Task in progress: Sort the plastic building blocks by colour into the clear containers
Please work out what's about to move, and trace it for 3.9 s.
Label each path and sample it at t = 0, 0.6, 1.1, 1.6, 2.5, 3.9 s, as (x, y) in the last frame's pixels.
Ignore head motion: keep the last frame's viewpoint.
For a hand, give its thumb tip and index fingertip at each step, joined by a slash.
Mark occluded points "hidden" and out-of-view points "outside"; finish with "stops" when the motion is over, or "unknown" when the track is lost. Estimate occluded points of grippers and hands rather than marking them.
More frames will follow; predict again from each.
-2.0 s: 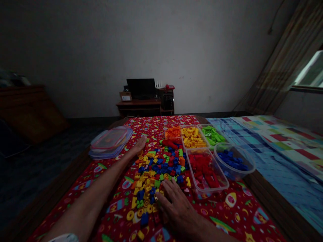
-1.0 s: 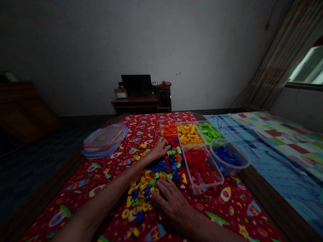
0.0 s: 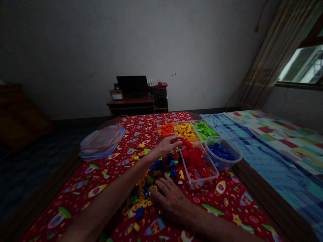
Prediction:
left hand: (181, 142)/(182, 140) (161, 157)/(163, 155) (160, 157)/(161, 159) (159, 157)/(161, 159) (147, 156)/(152, 156) (139, 153)/(142, 151)
right hand: (160, 200)/(151, 191) (160, 200)/(151, 193) (175, 136)/(176, 137) unknown

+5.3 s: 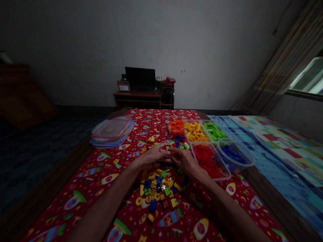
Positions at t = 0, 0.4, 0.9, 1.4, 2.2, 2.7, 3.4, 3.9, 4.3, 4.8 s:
left hand: (173, 153)/(173, 146) (155, 143)/(157, 141) (148, 145)/(153, 137) (144, 144)/(147, 143) (152, 145)/(152, 143) (145, 136)/(145, 135) (144, 149)/(147, 147) (144, 150)/(149, 147) (145, 145)/(148, 140) (153, 141)/(154, 137)
right hand: (171, 156)/(166, 154) (187, 134)/(184, 130) (173, 136)/(173, 139) (149, 143)/(149, 141) (151, 147)/(154, 145) (160, 144)/(161, 143) (192, 124)/(191, 121) (173, 135)/(173, 137) (153, 148)/(154, 149) (156, 145)/(152, 144)

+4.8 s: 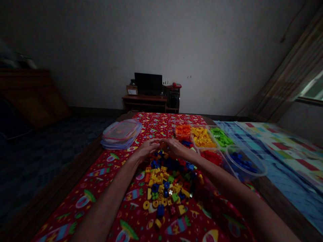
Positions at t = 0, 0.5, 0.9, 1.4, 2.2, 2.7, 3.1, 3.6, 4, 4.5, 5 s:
long green block: hidden (163, 149) (163, 149) (163, 149) (163, 149) (163, 149) (163, 149) (163, 146) (173, 147) (185, 145) (182, 144)
left hand: (162, 145)/(162, 141) (156, 148)/(158, 146) (158, 151)/(159, 152) (155, 149)/(155, 151) (163, 146)/(163, 150) (151, 148)/(152, 148) (155, 151)/(159, 144) (160, 148)/(161, 141) (169, 150)/(170, 142) (168, 147)/(170, 146) (178, 154)/(174, 156)
right hand: (164, 149)/(161, 148) (200, 130)/(200, 134) (193, 134)/(192, 135) (164, 151)/(164, 150) (163, 150)/(163, 149) (203, 127)/(203, 126) (177, 145)/(176, 145) (174, 145)/(172, 144) (171, 152)/(171, 151) (181, 145)/(183, 151) (178, 147)/(178, 150)

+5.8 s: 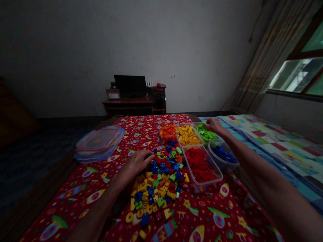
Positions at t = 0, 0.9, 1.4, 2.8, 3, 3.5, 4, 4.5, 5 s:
left hand: (154, 156)/(154, 157) (145, 161)/(148, 158) (153, 161)/(157, 158) (144, 159)/(148, 155) (146, 155)/(150, 152) (158, 160)/(162, 155) (158, 162)/(161, 159) (154, 155)/(156, 155) (155, 156)/(156, 158)
right hand: (205, 125)/(206, 127) (162, 161)/(160, 160) (164, 157)/(158, 155) (166, 151)/(164, 151) (174, 148)/(170, 148) (175, 149)/(173, 151) unknown

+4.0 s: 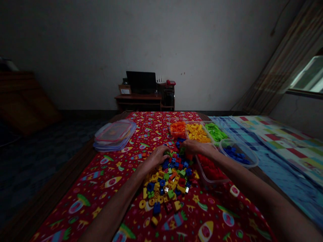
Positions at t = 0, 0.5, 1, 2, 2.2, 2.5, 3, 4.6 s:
left hand: (168, 156)/(171, 154) (165, 149)/(166, 149) (166, 150)/(167, 153) (165, 151)/(167, 153) (164, 151)/(166, 152) (159, 147)/(161, 148) (156, 156)/(160, 154) (166, 150)/(167, 151)

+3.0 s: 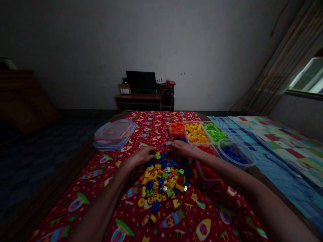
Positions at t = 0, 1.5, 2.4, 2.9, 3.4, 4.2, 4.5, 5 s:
pile of mixed-colour blocks: (163, 175) (163, 175) (163, 168) (166, 171) (166, 163) (165, 167) stops
left hand: (155, 156)/(159, 153) (165, 150)/(166, 150) (179, 203)/(187, 201) (155, 177)/(159, 160) (163, 179)/(159, 157) (158, 162)/(160, 158) (160, 155)/(160, 157) (164, 151)/(162, 154)
right hand: (173, 149)/(171, 151) (214, 120)/(212, 118) (189, 173)/(185, 175) (187, 174)/(180, 169) (171, 180)/(162, 166) (170, 158)/(165, 155) (172, 158)/(166, 150) (170, 159)/(168, 162)

